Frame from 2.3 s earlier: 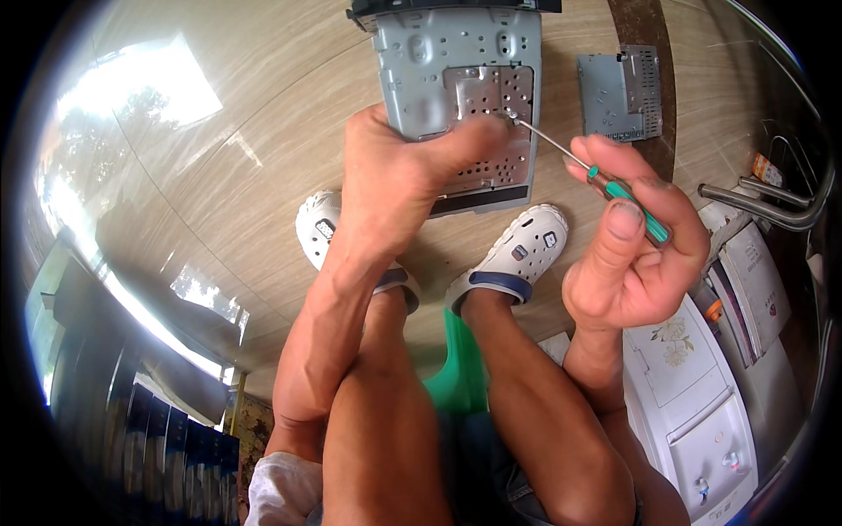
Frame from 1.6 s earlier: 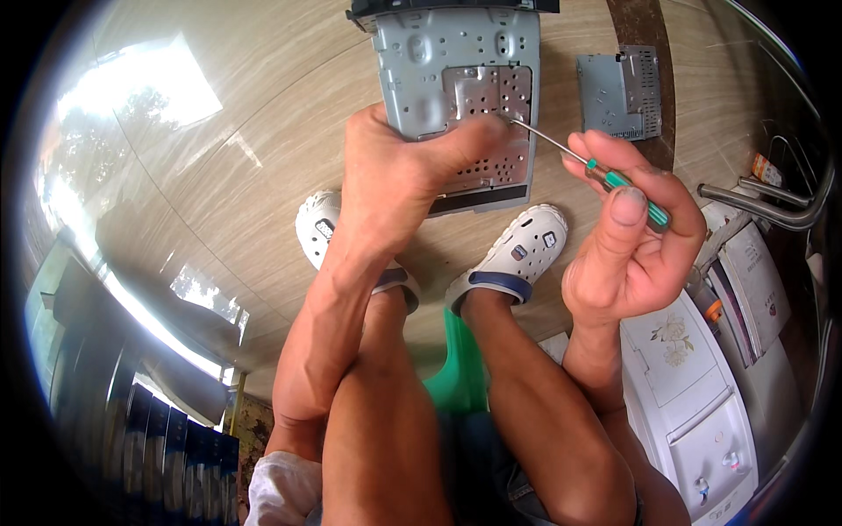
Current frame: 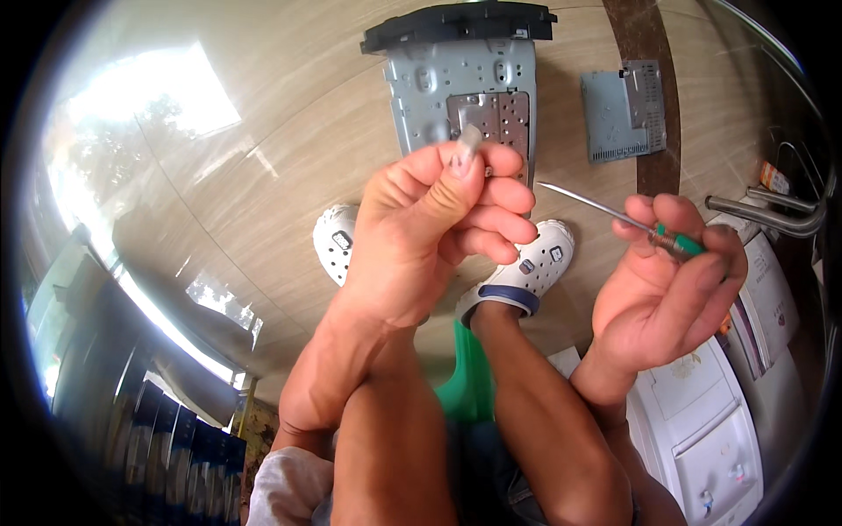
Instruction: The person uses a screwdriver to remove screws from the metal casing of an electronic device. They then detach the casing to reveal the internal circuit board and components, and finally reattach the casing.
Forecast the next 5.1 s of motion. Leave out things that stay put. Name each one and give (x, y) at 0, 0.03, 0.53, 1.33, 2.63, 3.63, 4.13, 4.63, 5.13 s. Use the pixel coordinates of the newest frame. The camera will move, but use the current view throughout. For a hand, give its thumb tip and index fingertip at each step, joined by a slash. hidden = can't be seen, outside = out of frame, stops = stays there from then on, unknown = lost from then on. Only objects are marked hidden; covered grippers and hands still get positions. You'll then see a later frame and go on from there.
green-handled screwdriver: (647, 229) (646, 233) (607, 244) (617, 259) (626, 261) (629, 278) (631, 259) (623, 182) (600, 178)
small silver screw: (489, 171) (487, 168) (486, 169) (505, 183) (522, 201) (521, 197) (520, 195) (526, 134) (515, 142)
left hand: (465, 146)/(507, 153) (452, 142)/(503, 152) (453, 136)/(507, 155) (482, 155)/(522, 173) (499, 180)/(541, 184) (529, 224)/(545, 206) (527, 211)/(535, 178) (421, 185)/(428, 179) (391, 172)/(397, 161)
right hand: (725, 266)/(715, 209) (723, 282)/(717, 218) (659, 346)/(677, 249) (636, 339)/(630, 218) (621, 273)/(578, 213) (646, 297)/(585, 250) (634, 277)/(587, 224) (605, 169)/(568, 144) (577, 166)/(550, 152)

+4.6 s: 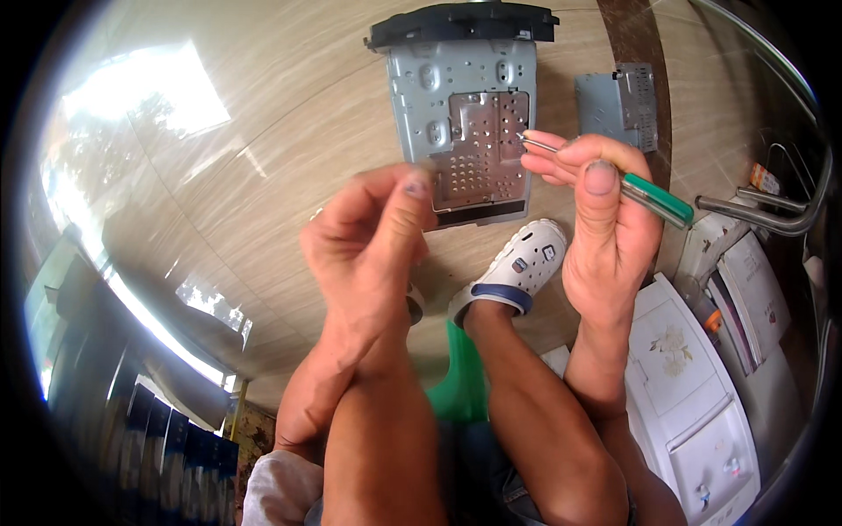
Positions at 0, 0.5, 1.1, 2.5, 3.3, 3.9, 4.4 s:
green-handled screwdriver: (616, 181) (593, 179) (583, 184) (600, 175) (617, 166) (589, 176) (584, 183)
left hand: (417, 186)/(423, 180) (386, 173)/(392, 162) (351, 159)/(365, 137) (437, 128)/(457, 119) (442, 127)/(462, 129) (435, 121)/(462, 125) (442, 120)/(472, 139)
right hand: (599, 169)/(562, 145) (571, 167)/(544, 153) (549, 170)/(531, 155) (578, 156)/(548, 146) (592, 149)/(563, 138) (550, 158)/(540, 148) (543, 163)/(540, 153)

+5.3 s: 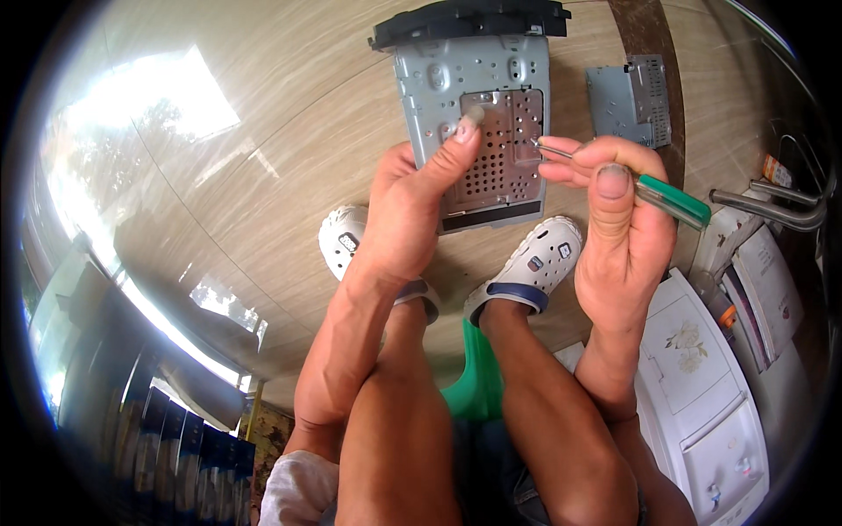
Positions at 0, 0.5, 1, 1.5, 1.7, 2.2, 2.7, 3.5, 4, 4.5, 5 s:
green-handled screwdriver: (631, 183) (612, 167) (597, 164) (595, 163) (595, 165) (589, 165) (608, 161) (597, 158) (600, 160) (585, 172) (590, 158)
small silver screw: (534, 142) (522, 133) (517, 133) (521, 130) (519, 131) (513, 129) (515, 130) (512, 130) (511, 130) (507, 133) (515, 133)
right hand: (605, 166)/(573, 145) (580, 151)/(559, 137) (547, 145)/(549, 138) (542, 148)/(550, 138) (542, 150)/(551, 138) (539, 146)/(555, 127) (564, 148)/(599, 108) (579, 150)/(664, 94) (596, 151)/(662, 87) (589, 157)/(630, 74) (587, 149)/(615, 73)

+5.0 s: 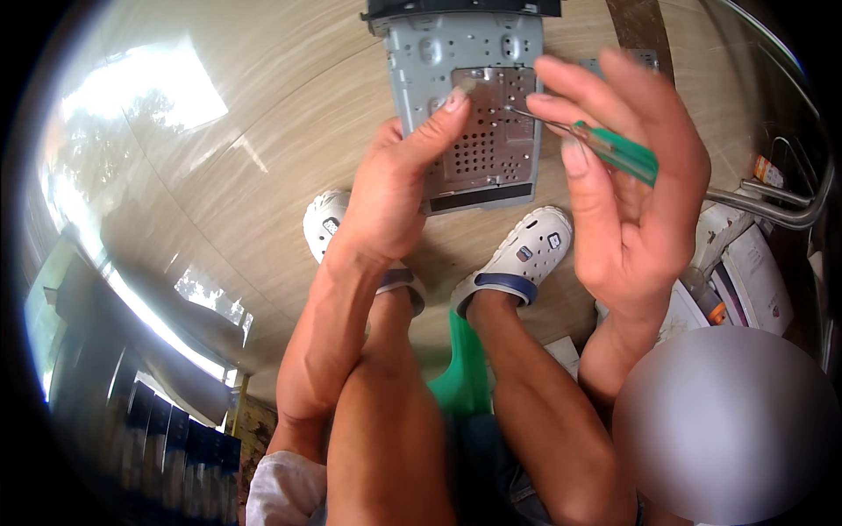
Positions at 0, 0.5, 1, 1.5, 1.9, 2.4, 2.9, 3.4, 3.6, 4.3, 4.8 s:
green-handled screwdriver: (585, 134) (577, 116) (652, 127) (630, 124) (614, 123) (595, 122) (592, 134) (580, 131) (580, 128) (591, 144) (667, 190)
small silver screw: (508, 108) hidden hidden hidden hidden (523, 112) (517, 123) stops
left hand: (452, 90)/(483, 101) (433, 92)/(460, 91) (439, 93)/(466, 94) (443, 90)/(476, 96) (444, 88)/(479, 102) (449, 86)/(484, 102) (444, 88)/(480, 99) (447, 90)/(481, 104) stops
right hand: (582, 127)/(612, 48) (621, 137)/(639, 77) (619, 119)/(627, 70) (525, 115)/(519, 92) (528, 115)/(513, 92) (542, 120)/(548, 110) (533, 132)/(545, 124) (529, 124)/(538, 117) (530, 120)/(537, 106) (537, 127)/(547, 98) (703, 228)/(728, 174)

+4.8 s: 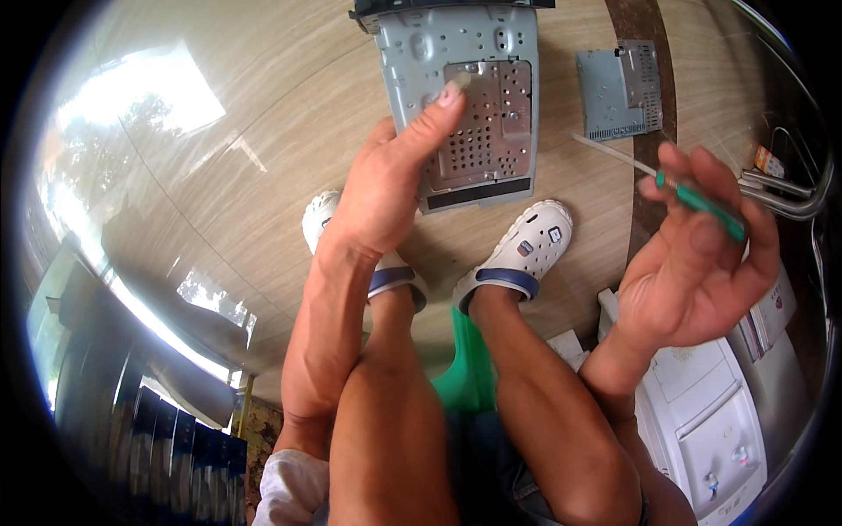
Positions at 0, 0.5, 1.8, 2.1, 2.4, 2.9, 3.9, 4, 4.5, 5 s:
green-handled screwdriver: (667, 184) (599, 183) (586, 171) (578, 163) (567, 168) (575, 161) (568, 167) (567, 164) (577, 163) (587, 160)
right hand: (703, 223)/(729, 167) (616, 223)/(654, 180) (593, 197)/(638, 166) (590, 193)/(626, 146) (569, 186)/(619, 149) (567, 184)/(599, 127) (551, 153)/(592, 79) (555, 165)/(598, 87) (571, 169)/(609, 82) (587, 172)/(615, 91)

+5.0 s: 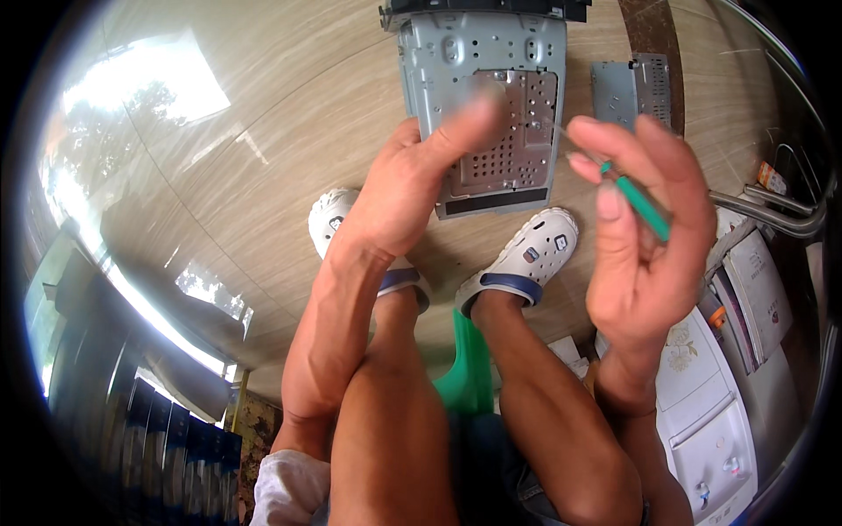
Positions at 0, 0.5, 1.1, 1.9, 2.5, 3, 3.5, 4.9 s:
car stereo with metal chassis: (487, 97) (487, 98) (484, 100) (498, 94) (475, 90) (447, 82) (382, 69) (432, 73)
green-handled screwdriver: (613, 176) (618, 179) (577, 189) (613, 161) (636, 191) (533, 192) hidden hidden
left hand: (480, 100)/(496, 100) (482, 94)/(503, 107) (480, 95)/(499, 109) (493, 96)/(515, 115) (477, 129)/(480, 119) (457, 123)/(461, 122) (469, 116)/(453, 118) (394, 172)/(362, 114)
right hand: (611, 188)/(645, 111) (626, 191)/(670, 129) (573, 183)/(610, 123) (586, 161)/(614, 141) (612, 174)/(610, 149) (498, 186)/(510, 132) (480, 149)/(461, 135) (529, 99)/(507, 101)

